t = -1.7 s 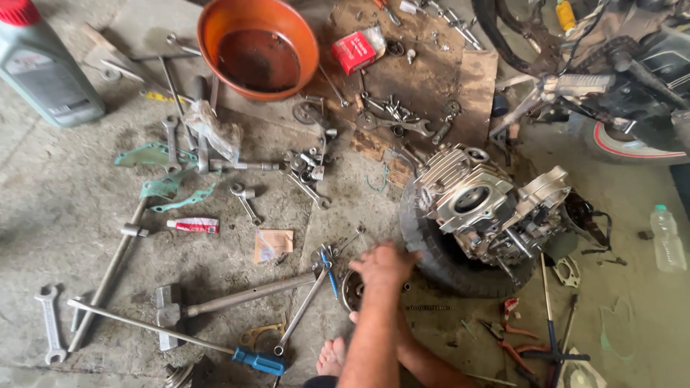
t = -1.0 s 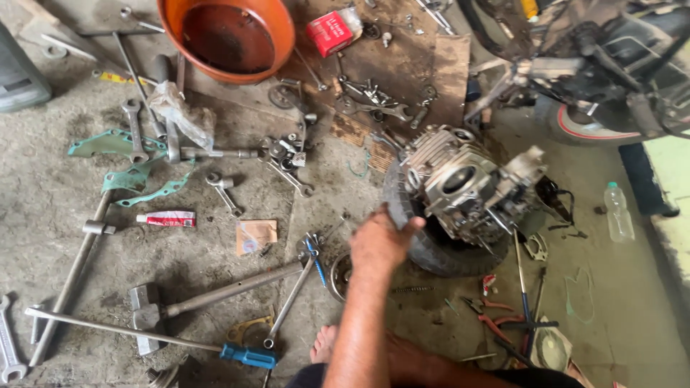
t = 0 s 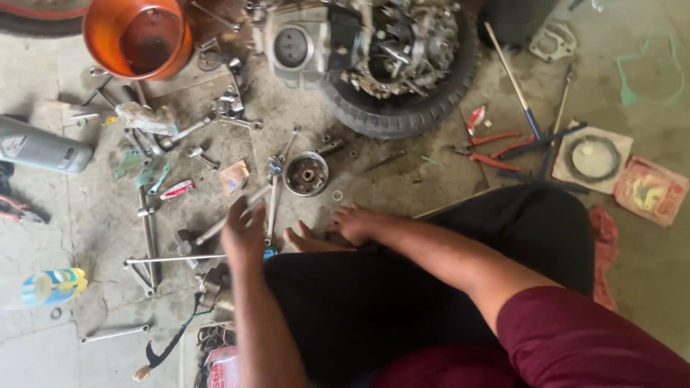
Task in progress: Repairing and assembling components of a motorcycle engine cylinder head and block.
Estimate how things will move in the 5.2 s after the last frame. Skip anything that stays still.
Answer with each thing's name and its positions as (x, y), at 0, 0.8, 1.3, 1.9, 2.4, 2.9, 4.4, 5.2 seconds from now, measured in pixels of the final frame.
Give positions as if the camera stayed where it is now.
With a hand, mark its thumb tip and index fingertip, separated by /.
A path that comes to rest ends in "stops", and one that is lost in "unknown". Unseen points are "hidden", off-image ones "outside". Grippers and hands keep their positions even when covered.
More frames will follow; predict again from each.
left hand: (261, 206)/(243, 198) (181, 355)/(155, 349) (190, 369)/(165, 362) outside/(185, 381) (209, 336)/(202, 325) (268, 304)/(242, 267) (311, 247)/(290, 249) (245, 54)/(238, 54)
right hand: (341, 242)/(327, 233) (348, 205)/(345, 207) (401, 152)/(400, 141) (523, 155)/(520, 137) (600, 250)/(597, 196) (554, 281)/(517, 213) (401, 5)/outside (384, 28)/(386, 26)

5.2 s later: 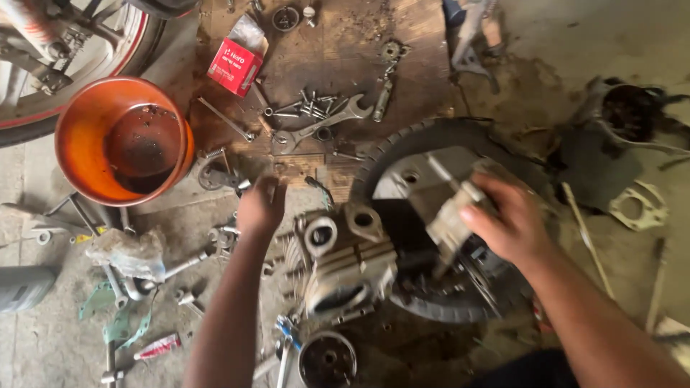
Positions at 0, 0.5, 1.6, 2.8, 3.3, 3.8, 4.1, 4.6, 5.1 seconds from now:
left hand: (283, 185)/(276, 182) (308, 144)/(312, 124) (318, 125)/(314, 142) (296, 106)/(298, 115) (293, 97)/(290, 91) (272, 233)/(276, 227) (350, 320)/(351, 316) (373, 326)/(382, 331) (377, 327)/(379, 324)
right hand: (468, 211)/(466, 197) (475, 222)/(473, 218) (472, 216)/(469, 207) (476, 232)/(472, 213) (489, 221)/(481, 202) (483, 163)/(483, 154) (477, 256)/(490, 234) (380, 353)/(377, 336) (388, 332)/(395, 332)

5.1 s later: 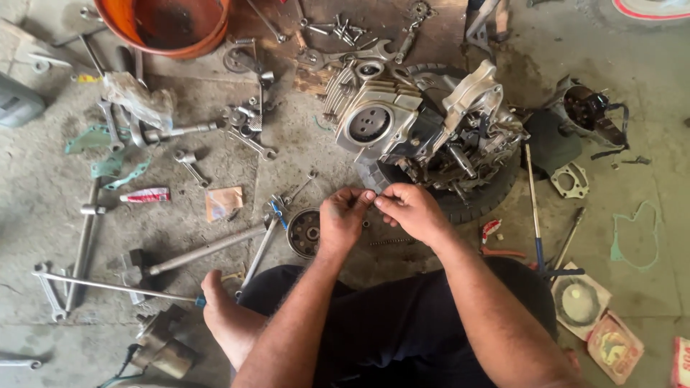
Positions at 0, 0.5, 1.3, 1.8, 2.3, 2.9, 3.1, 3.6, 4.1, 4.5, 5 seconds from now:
small cam sprocket bolt: (375, 195) (373, 193) (375, 187) (377, 126) (374, 123) (376, 119) (374, 122) (382, 113) hidden hidden hidden
left hand: (371, 193)/(369, 195) (369, 193)/(371, 194) (369, 190)/(366, 190) (347, 179)/(350, 181) (352, 179)/(355, 183) (349, 178)/(353, 182) stops
right hand: (377, 201)/(379, 205) (379, 195)/(376, 202) (381, 188)/(380, 178) (376, 134)/(381, 128) (374, 131)/(381, 126) (377, 125)/(386, 124) (371, 127)/(385, 130) (376, 116)/(388, 128) (380, 115)/(391, 129) (382, 113)/(393, 127) (373, 114)/(389, 124)

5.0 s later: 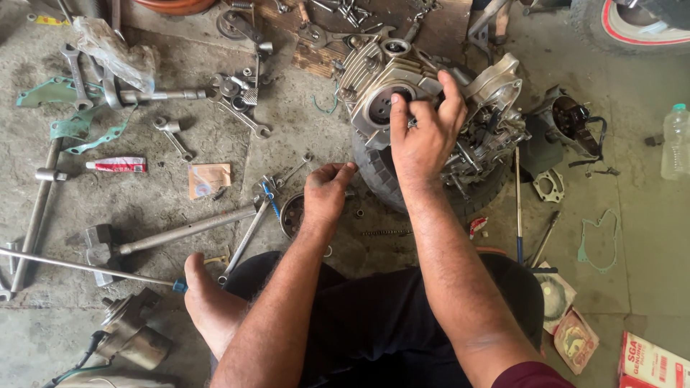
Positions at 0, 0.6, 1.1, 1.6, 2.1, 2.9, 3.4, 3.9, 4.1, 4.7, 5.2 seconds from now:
small cam sprocket bolt: hidden (394, 116) (390, 109) (393, 107) (387, 110) (389, 103) stops
left hand: (351, 164)/(354, 170) (350, 165)/(354, 170) (351, 165)/(354, 171) (351, 164)/(353, 170) (343, 157)/(331, 149) (369, 113)/(344, 58) (374, 108)/(342, 65) stops
right hand: (395, 99)/(407, 112) (393, 113)/(403, 122) (388, 116)/(395, 113) (389, 109)/(401, 122) (382, 112)/(398, 115) (382, 109)/(400, 108) (384, 109)/(394, 103) (382, 100)/(396, 120) (383, 100)/(402, 114) (383, 106)/(395, 109) (384, 108)/(389, 107)

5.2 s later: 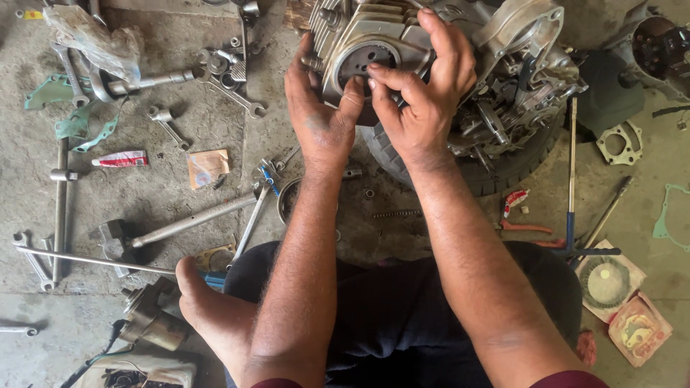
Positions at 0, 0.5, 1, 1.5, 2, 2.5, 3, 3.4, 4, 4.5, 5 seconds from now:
small cam sprocket bolt: (369, 74) (369, 74) (368, 69) (380, 65) hidden hidden hidden hidden hidden hidden hidden
small cam sprocket bolt: hidden hidden hidden hidden hidden (371, 63) (388, 62) (387, 60) (382, 52) (389, 46) (383, 50)
left hand: (358, 82)/(305, 37) (359, 82)/(306, 34) (356, 79)/(309, 30) (259, 77)/(258, 63) (339, 74)/(335, 69) (357, 59)/(373, 39) (381, 63)/(384, 52) (383, 63)/(389, 51) (375, 58)/(379, 43) (375, 55)/(393, 40) (373, 57)/(386, 37)
right hand: (369, 78)/(374, 76) (369, 79)/(379, 71) (363, 73)/(383, 76) (367, 71)/(401, 73) (387, 73)/(405, 62) (392, 70)/(408, 60) (393, 71)/(408, 59) (396, 71)/(406, 58) (398, 74)/(407, 57) stops

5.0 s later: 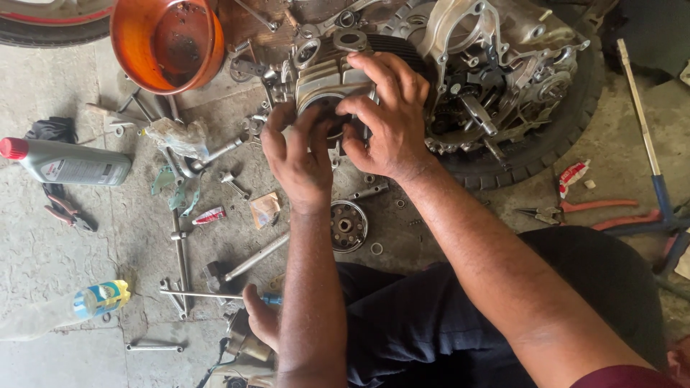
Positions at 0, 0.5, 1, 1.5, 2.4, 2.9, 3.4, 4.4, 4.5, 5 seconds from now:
T-handle socket wrench with blue grip: (657, 175) (657, 175) (657, 175) (657, 175) (657, 175) (628, 142) outside (315, 285) (318, 282) (340, 279)
small cam sprocket bolt: (327, 115) (331, 115) (325, 116) (327, 118) hidden hidden hidden (320, 103) (320, 103) hidden
left hand: (324, 123)/(321, 108) (335, 128)/(327, 108) (321, 126)/(319, 109) (321, 124)/(322, 113) (278, 122)/(266, 118) (290, 101)/(268, 82) (326, 182)/(300, 151) (290, 381)/(301, 335) (287, 379)/(303, 330) (327, 375)/(330, 317)
right hand: (354, 126)/(346, 111) (354, 127)/(347, 112) (353, 129)/(346, 114) (355, 131)/(346, 116) (472, 64)/(480, 41) (599, 181)/(637, 159) outside (316, 179)/(291, 169) (316, 171)/(291, 161) (319, 154)/(294, 150)

